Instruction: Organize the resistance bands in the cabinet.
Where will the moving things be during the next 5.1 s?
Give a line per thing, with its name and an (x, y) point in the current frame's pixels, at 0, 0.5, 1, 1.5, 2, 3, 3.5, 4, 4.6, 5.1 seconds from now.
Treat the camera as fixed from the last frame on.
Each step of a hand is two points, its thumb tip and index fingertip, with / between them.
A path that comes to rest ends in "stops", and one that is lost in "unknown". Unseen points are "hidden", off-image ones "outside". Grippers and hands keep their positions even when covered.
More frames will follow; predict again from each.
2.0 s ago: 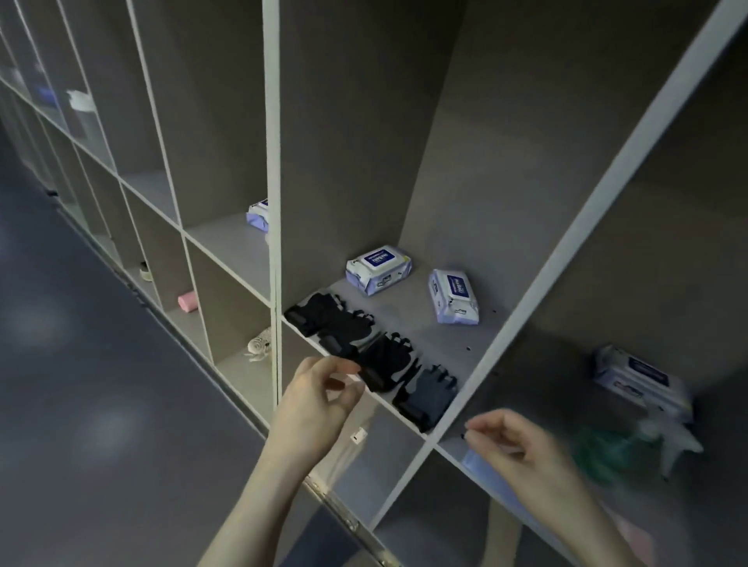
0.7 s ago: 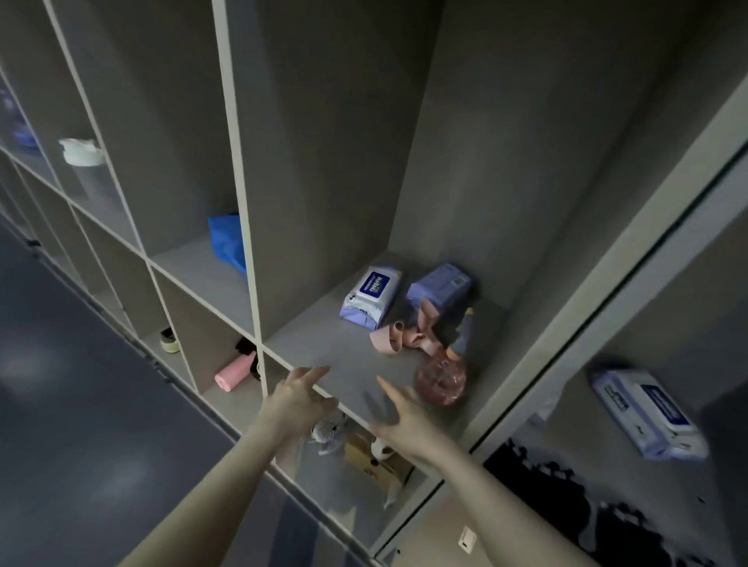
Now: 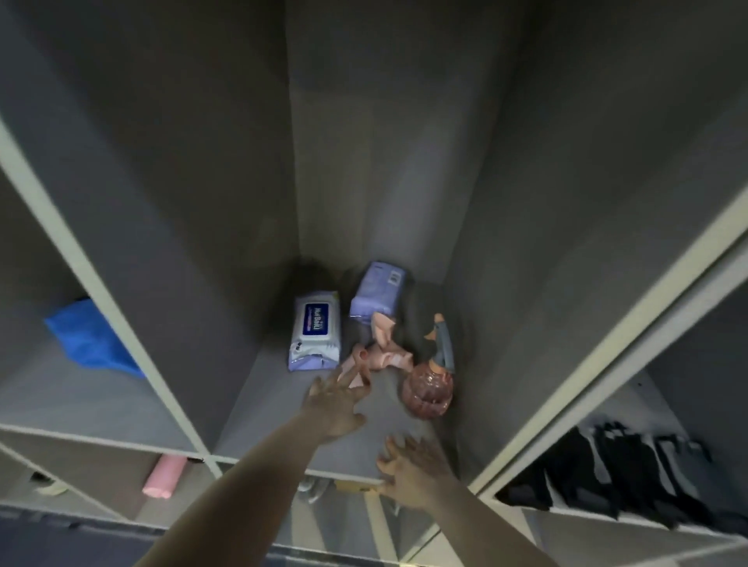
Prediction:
pink resistance band: (360, 365) (373, 373) (368, 394) (342, 393) (329, 367) (497, 430) outside outside outside outside
pink resistance band: (386, 348) (390, 359) (381, 368) (357, 390) (377, 364) (554, 426) outside outside outside outside
left hand: (364, 414)/(372, 383) (370, 417)/(356, 364) (342, 397)/(349, 377) (338, 378)/(350, 366) (313, 339)/(346, 337) (507, 353)/(532, 352) outside unknown
right hand: (376, 479)/(379, 453) (389, 479)/(379, 448) (380, 512)/(380, 449) (379, 502)/(384, 456) (369, 369)/(375, 381) (613, 437)/(579, 392) outside unknown

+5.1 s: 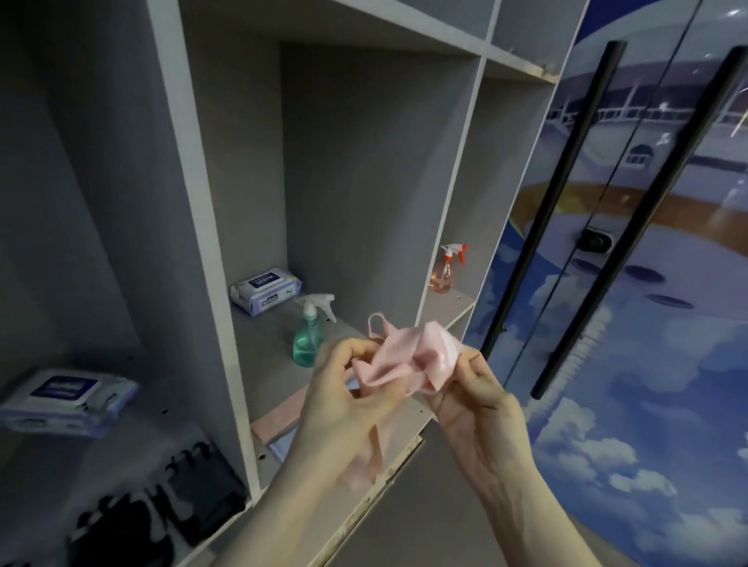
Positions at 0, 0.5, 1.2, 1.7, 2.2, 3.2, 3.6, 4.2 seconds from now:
pink resistance band: (388, 365) (370, 307) (392, 310) (380, 293) (388, 296) (383, 289) (376, 313) (392, 311)
pink resistance band: (423, 354) (393, 303) (403, 295) (394, 286) (395, 277) (384, 272) (387, 283) (406, 294)
left hand: (411, 382)/(387, 361) (388, 311)/(376, 307) (389, 282)/(386, 291) (344, 275)/(361, 289) (385, 267)/(361, 258) (380, 279)/(382, 272) (338, 283)/(351, 283) (388, 269)/(383, 266)
right hand: (448, 364)/(437, 359) (393, 308)/(379, 299) (406, 288)/(405, 280) (412, 268)/(409, 271) (391, 264)/(390, 271) (387, 271)/(392, 275) (399, 274)/(405, 273) (384, 275)/(387, 271)

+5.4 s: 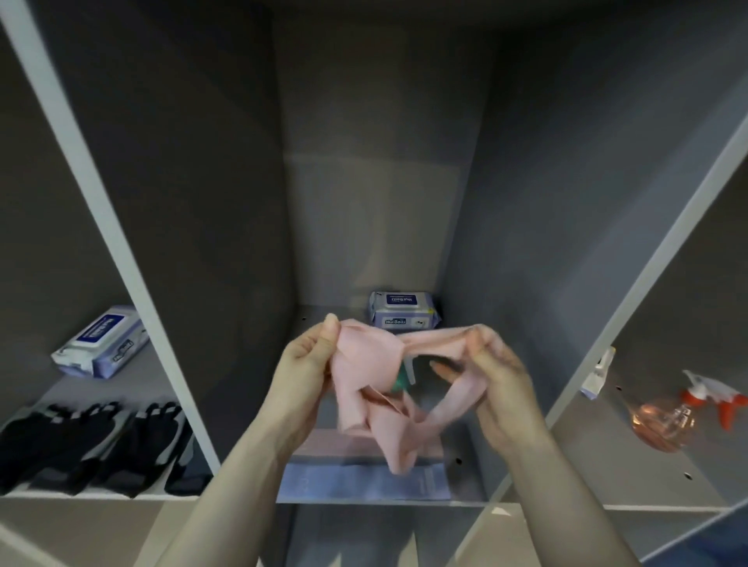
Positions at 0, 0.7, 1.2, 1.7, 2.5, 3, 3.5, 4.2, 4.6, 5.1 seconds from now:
pink resistance band: (368, 374) (365, 378) (356, 382) (387, 378) (351, 377) (381, 396) (357, 401) (366, 352) (361, 353) (373, 395)
pink resistance band: (432, 380) (435, 395) (400, 416) (416, 412) (404, 379) (411, 360) (387, 383) (384, 354) (373, 365) (397, 359)
left hand: (337, 316)/(366, 334) (319, 316)/(328, 330) (345, 327)/(339, 341) (393, 373)/(382, 316) (288, 323)/(291, 331) (408, 383)/(401, 348) (353, 327)/(369, 346) (369, 365)/(376, 323) (400, 382)/(352, 296) (384, 346)/(383, 350)
right hand: (466, 331)/(454, 333) (499, 326)/(474, 306) (386, 387)/(404, 315) (409, 365)/(389, 374) (445, 356)/(433, 369) (414, 331)/(391, 343) (410, 346)/(415, 373) (389, 333)/(399, 345) (374, 350)/(372, 358) (402, 353)/(406, 346)

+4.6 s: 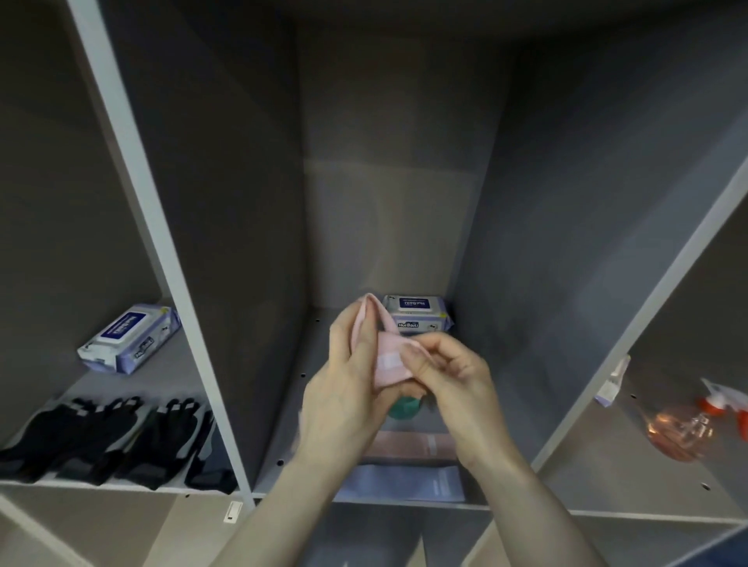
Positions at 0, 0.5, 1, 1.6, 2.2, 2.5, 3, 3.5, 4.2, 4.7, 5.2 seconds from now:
pink resistance band: (386, 351) (397, 392) (405, 409) (401, 411) (395, 377) (411, 413) (421, 416) (357, 324) (403, 401) (362, 392) (359, 383)
pink resistance band: (397, 362) (420, 357) (430, 349) (437, 367) (453, 344) (466, 374) (469, 357) (457, 358) (362, 424) (406, 368) (441, 339)
left hand: (423, 380)/(377, 296) (408, 344)/(406, 348) (419, 346)/(423, 333) (424, 352)/(427, 331) (351, 325)/(362, 325) (406, 322)/(401, 296) (462, 359)/(433, 362) (315, 279)/(316, 306) (404, 339)/(411, 335) (357, 337)/(390, 344) (354, 344)/(359, 356)
right hand: (398, 348)/(396, 355) (425, 352)/(429, 345) (426, 352)/(426, 341) (443, 343)/(455, 345) (496, 286)/(502, 294) (475, 285)/(479, 293) (466, 274)/(468, 286) (517, 293)/(511, 297) (414, 322)/(389, 312) (420, 343)/(420, 346) (486, 304)/(486, 311)

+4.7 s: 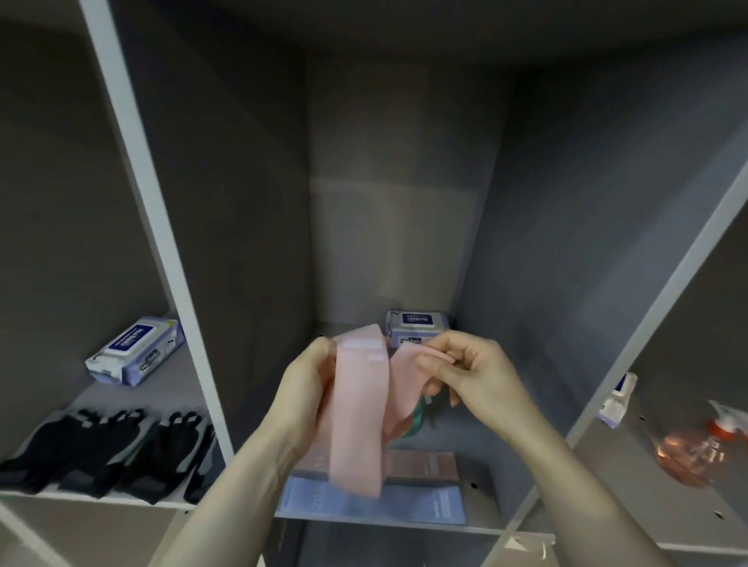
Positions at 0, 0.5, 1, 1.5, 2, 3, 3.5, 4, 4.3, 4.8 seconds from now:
pink resistance band: (359, 409) (357, 400) (330, 378) (334, 352) (386, 397) (375, 366) (363, 380) (372, 381) (357, 402) (395, 357)
pink resistance band: (403, 386) (438, 357) (468, 362) (462, 360) (431, 369) (418, 395) (408, 391) (426, 392) (417, 397) (444, 364)
left hand: (355, 354)/(387, 361) (353, 360)/(358, 372) (309, 305)/(324, 308) (355, 306)/(360, 296) (424, 351)/(395, 288) (380, 323)/(385, 298) (412, 323)/(390, 296) (384, 303)/(398, 318) (415, 320)/(428, 319) (379, 294)/(369, 306)
right hand: (418, 360)/(418, 364) (483, 323)/(483, 329) (531, 304)/(520, 308) (499, 304)/(492, 302) (455, 276)/(445, 284) (421, 326)/(438, 328) (416, 322)/(417, 316) (432, 313)/(435, 317) (421, 329)/(427, 331) (440, 286)/(452, 288)

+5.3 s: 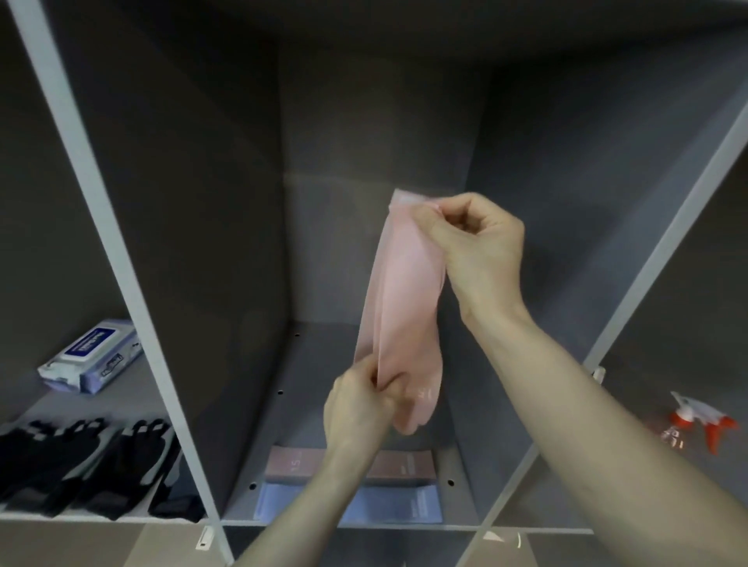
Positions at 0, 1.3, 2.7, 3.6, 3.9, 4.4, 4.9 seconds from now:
pink resistance band: (374, 310) (420, 365) (386, 403) (374, 411) (380, 414) (398, 378) (379, 424)
pink resistance band: (409, 316) (402, 347) (403, 414) (386, 411) (390, 414) (403, 378) (385, 418)
left hand: (408, 373)/(393, 377) (333, 359)/(328, 337) (378, 309)/(403, 313) (379, 309)/(402, 319) (396, 333)/(405, 326) (423, 413)/(418, 381) (371, 475)/(389, 448)
right hand: (414, 210)/(424, 212) (424, 276)/(428, 270) (401, 331)/(410, 336) (395, 330)/(402, 327) (399, 331)/(412, 310) (415, 292)/(420, 301) (461, 337)/(458, 342)

